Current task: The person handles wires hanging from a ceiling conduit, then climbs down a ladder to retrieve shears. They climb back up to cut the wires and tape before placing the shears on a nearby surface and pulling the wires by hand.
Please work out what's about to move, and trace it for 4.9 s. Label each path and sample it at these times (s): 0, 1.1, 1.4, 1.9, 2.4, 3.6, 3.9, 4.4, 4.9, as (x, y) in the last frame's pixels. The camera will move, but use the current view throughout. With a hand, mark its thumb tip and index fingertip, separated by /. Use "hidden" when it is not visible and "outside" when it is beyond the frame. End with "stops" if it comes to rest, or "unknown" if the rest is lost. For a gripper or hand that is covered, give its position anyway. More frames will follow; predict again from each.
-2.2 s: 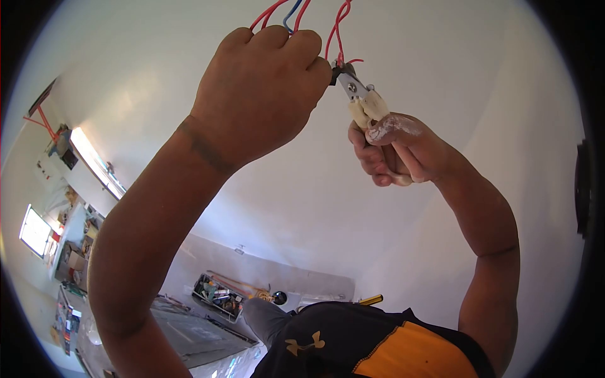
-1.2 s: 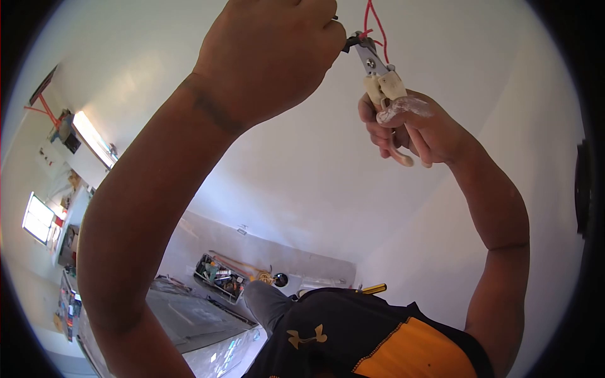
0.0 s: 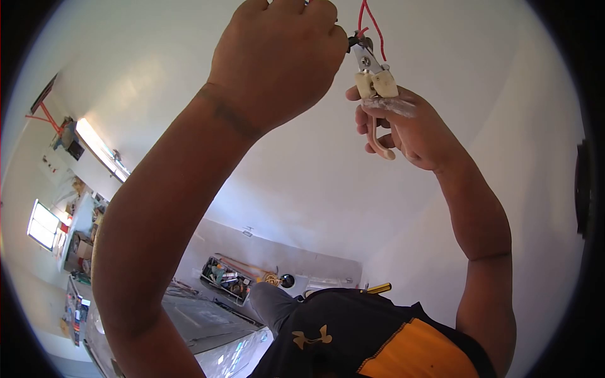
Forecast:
metal shears with cream handles: (375, 82) (371, 88) (388, 63) (430, 43) (397, 63) (433, 106) (426, 54) (415, 70) (410, 72)
bundle of red and blue wires: (359, 24) (352, 28) (367, 11) (377, 12) (342, 9) (331, 14) (340, 5) (342, 22) (340, 24)
left hand: (319, 46)/(309, 47) (309, 41)/(301, 49) (327, 32)/(317, 41) (362, 39)/(339, 46) (332, 34)/(327, 30) (318, 38)/(313, 36) (337, 47)/(341, 45) (342, 67)/(349, 61) (334, 69)/(342, 63)
right hand: (362, 98)/(354, 107) (355, 114)/(350, 118) (367, 86)/(371, 78) (414, 47)/(428, 20) (392, 95)/(387, 76) (412, 133)/(414, 97) (434, 79)/(432, 33) (429, 97)/(408, 52) (424, 94)/(413, 61)

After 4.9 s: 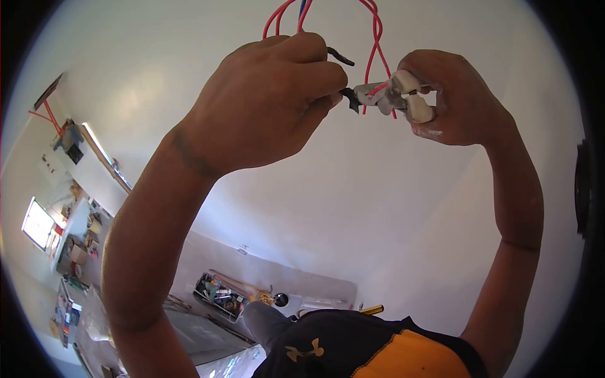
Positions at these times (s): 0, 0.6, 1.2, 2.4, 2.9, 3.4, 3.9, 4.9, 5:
metal shears with cream handles: (402, 95) (394, 94) (387, 91) (388, 88) (376, 77) (356, 55) (359, 89) (365, 74) (369, 80)
bundle of red and blue wires: (331, 49) (330, 53) (322, 52) (309, 41) (291, 34) (309, 27) (307, 42) (307, 52) (305, 55)
left hand: (324, 95)/(331, 89) (316, 90)/(323, 86) (303, 80)/(311, 76) (295, 87)/(301, 79) (278, 69)/(281, 66) (269, 45)/(262, 50) (272, 59)/(264, 60) (280, 87)/(286, 82) (283, 97)/(288, 91)
right hand: (416, 118)/(405, 84) (400, 111)/(408, 87) (395, 118)/(401, 101) (394, 104)/(384, 70) (378, 98)/(377, 68) (359, 78)/(374, 72) (365, 124)/(368, 127) (346, 60)/(359, 33) (361, 63)/(363, 38)

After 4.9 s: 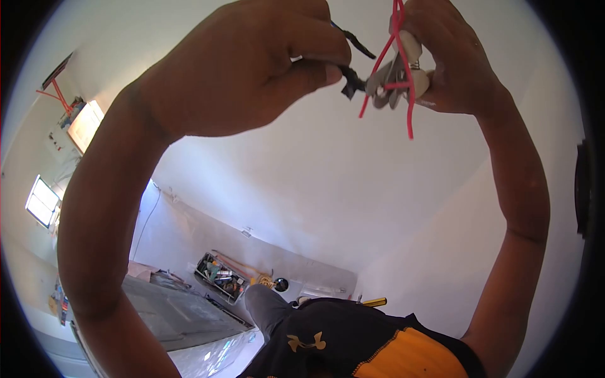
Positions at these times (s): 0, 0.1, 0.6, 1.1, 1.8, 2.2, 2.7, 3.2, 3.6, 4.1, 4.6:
metal shears with cream handles: (402, 71) (404, 77) (395, 79) (434, 54) hidden outside outside (425, 68) outside outside outside
bundle of red and blue wires: (354, 43) (354, 47) (332, 30) (320, 23) (306, 4) (299, 3) (331, 7) (340, 18) (331, 17) (350, 27) (349, 38)
roll of black electrical tape: hidden hidden hidden hidden hidden (203, 29) hidden hidden hidden outside hidden
left hand: (324, 74)/(330, 70) (325, 84)/(331, 79) (303, 60)/(311, 52) (266, 38)/(271, 28) outside outside outside (306, 42)/(325, 11) (292, 39)/(319, 10) outside outside/(327, 7)
right hand: (383, 55)/(400, 31) (397, 60)/(404, 36) (402, 119)/(398, 91) (412, 69)/(408, 48) unknown

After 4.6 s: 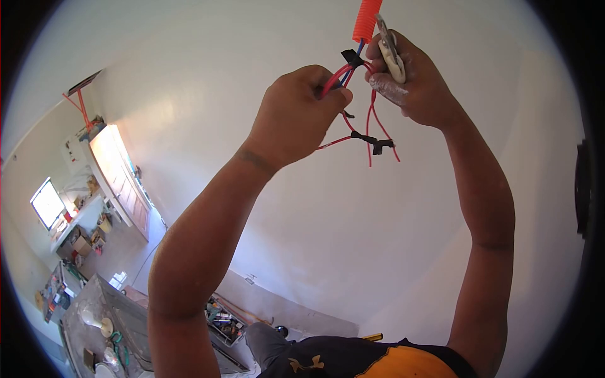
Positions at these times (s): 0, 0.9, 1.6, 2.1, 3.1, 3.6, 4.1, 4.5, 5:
metal shears with cream handles: (390, 53) (453, 51) (312, 240) (219, 257) (130, 365) hidden hidden hidden hidden
bundle of red and blue wires: (354, 102) (343, 99) hidden hidden hidden (400, 119) (400, 119) (372, 113) (321, 96)
strip of black tape: (353, 59) (342, 50) hidden hidden hidden (387, 49) (387, 49) (351, 42) (338, 49)
left hand: (347, 93)/(332, 99) (343, 91)/(331, 99) (307, 247)/(298, 233) (223, 280)/(223, 280) (131, 367)/(136, 371) (134, 303)/(131, 298) (124, 223)/(128, 216) (343, 79)/(332, 90) (306, 87)/(294, 88)
right hand: (372, 75)/(373, 58) (434, 58)/(432, 55) (322, 240)/(317, 250) (328, 269)/(325, 270) (397, 292)/(400, 290) (413, 282)/(412, 286) (469, 69)/(460, 72) (382, 63)/(377, 76) (392, 10)/(403, 13)

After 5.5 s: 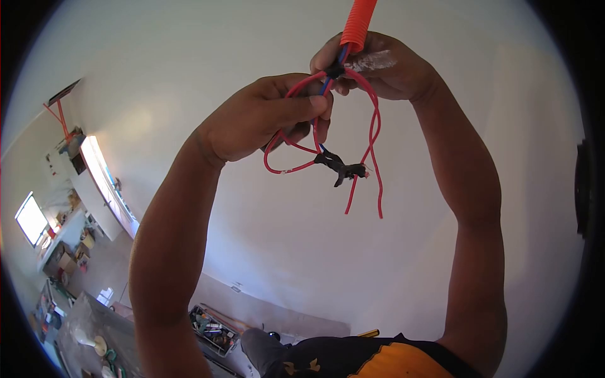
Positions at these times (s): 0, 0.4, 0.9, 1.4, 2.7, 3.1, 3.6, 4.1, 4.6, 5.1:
bundle of red and blue wires: (326, 128) (324, 127) (328, 108) (331, 109) (305, 96) (303, 109) (323, 130) (317, 118) (320, 121) (320, 111)
strip of black tape: (335, 70) (333, 75) (332, 55) (337, 59) (315, 48) (301, 48) (329, 71) (326, 58) (336, 79) (334, 70)
left hand: (325, 98)/(321, 114) (313, 98)/(305, 120) (324, 90)/(318, 84) (327, 90)/(327, 64) (305, 84)/(297, 86) (304, 91)/(296, 105) (325, 98)/(320, 122) (318, 90)/(315, 114) (325, 97)/(326, 84) (318, 91)/(322, 79)
right hand: (343, 60)/(318, 62) (349, 74)/(333, 75) (370, 65)/(366, 69) (350, 86)/(356, 73) (321, 13)/(330, 7) (341, 68)/(339, 70) (332, 48)/(294, 44) (336, 41)/(320, 24) (343, 88)/(335, 82) (330, 93)/(342, 87)

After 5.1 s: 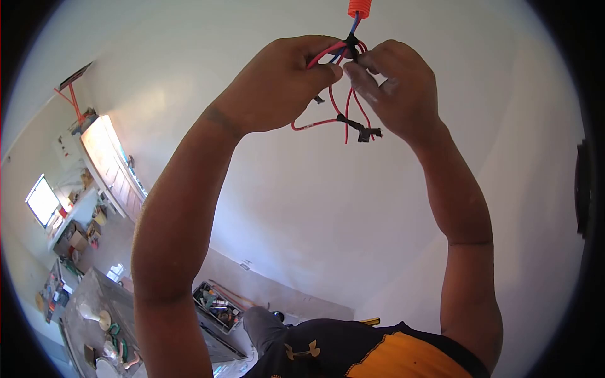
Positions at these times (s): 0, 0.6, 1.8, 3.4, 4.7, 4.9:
bundle of red and blue wires: (336, 93) (347, 78) (338, 94) (344, 80) (330, 111) (331, 114)
strip of black tape: (353, 47) (336, 29) (352, 46) hidden hidden hidden
left hand: (332, 70)/(338, 56) (344, 70)/(338, 64) (332, 71)/(331, 54) (338, 79)/(343, 75) (370, 71)/(341, 82) (370, 77)/(339, 86)
right hand: (347, 73)/(361, 66) outside (357, 69)/(345, 80) outside (339, 204)/(346, 190) (334, 196)/(330, 188)

